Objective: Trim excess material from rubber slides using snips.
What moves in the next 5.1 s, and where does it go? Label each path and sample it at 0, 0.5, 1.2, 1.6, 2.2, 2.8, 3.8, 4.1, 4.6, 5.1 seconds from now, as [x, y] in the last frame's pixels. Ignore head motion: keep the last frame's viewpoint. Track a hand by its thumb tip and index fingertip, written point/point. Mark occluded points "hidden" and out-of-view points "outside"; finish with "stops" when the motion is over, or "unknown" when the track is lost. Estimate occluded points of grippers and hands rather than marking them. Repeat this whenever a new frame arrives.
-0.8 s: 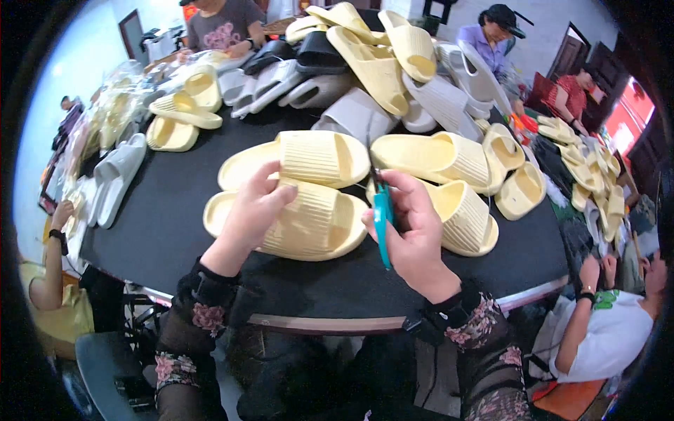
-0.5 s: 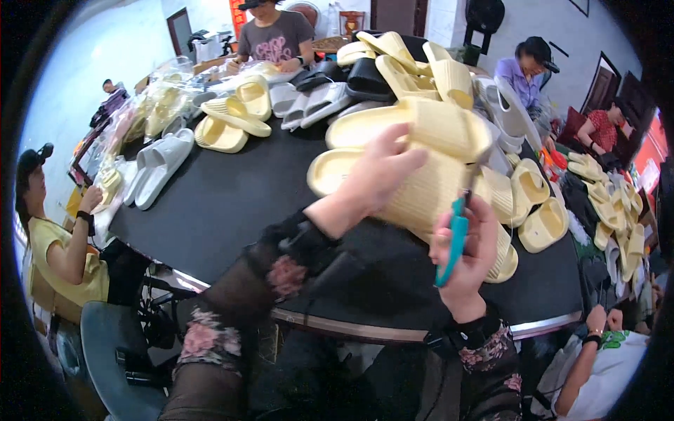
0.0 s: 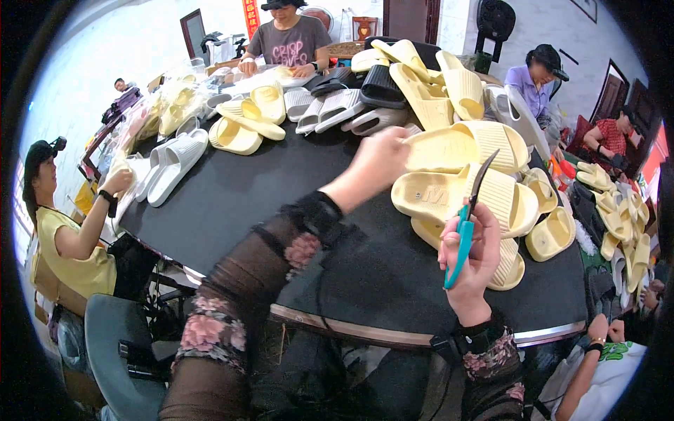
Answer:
teal-handled snips: [464, 224] [443, 228] [439, 233] [434, 225] [444, 217] [446, 213] [436, 208] [433, 207] [427, 205] [408, 215]
pair of yellow rubber slides: [243, 125] [243, 125] [245, 126] [242, 127] [360, 214] [403, 247] [385, 243] [384, 238] [355, 236] [355, 252]
left hand: [408, 146]/[405, 135] [264, 138]/[256, 127] [251, 123]/[246, 120] [225, 129]/[231, 118] [290, 221]/[312, 193] [356, 260]/[374, 236] [359, 212]/[352, 209] [371, 198]/[372, 200] [319, 225]/[324, 217] [320, 232]/[329, 221]
right hand: [444, 235]/[468, 200] [426, 237]/[441, 207] [419, 247]/[434, 217] [416, 237]/[431, 211] [427, 228]/[448, 198] [431, 226]/[452, 194] unknown

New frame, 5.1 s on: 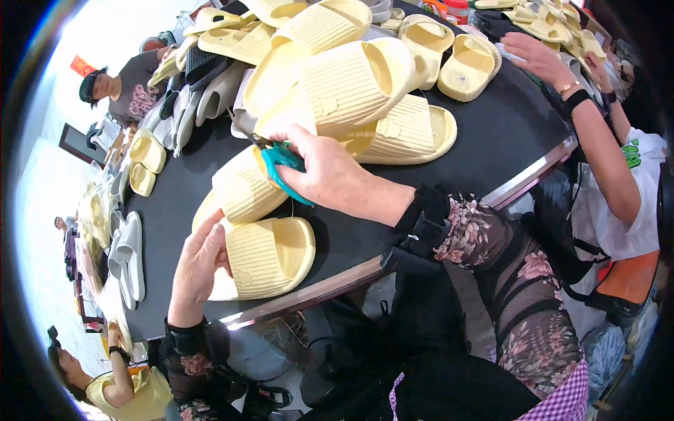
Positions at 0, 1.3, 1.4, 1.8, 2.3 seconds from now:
teal-handled snips: [275, 156] [280, 199] [280, 201] [285, 199] [284, 196]
pair of yellow rubber slides: [253, 226] [189, 187] [187, 189] [190, 189] [196, 189]
left hand: [223, 229]/[231, 211] [188, 203]/[169, 181] [188, 205]/[169, 182] [193, 204]/[172, 179] [200, 203]/[179, 177]
right hand: [275, 168]/[274, 143] [283, 217]/[276, 186] [287, 217]/[277, 188] [291, 218]/[281, 190] [286, 215]/[282, 185]

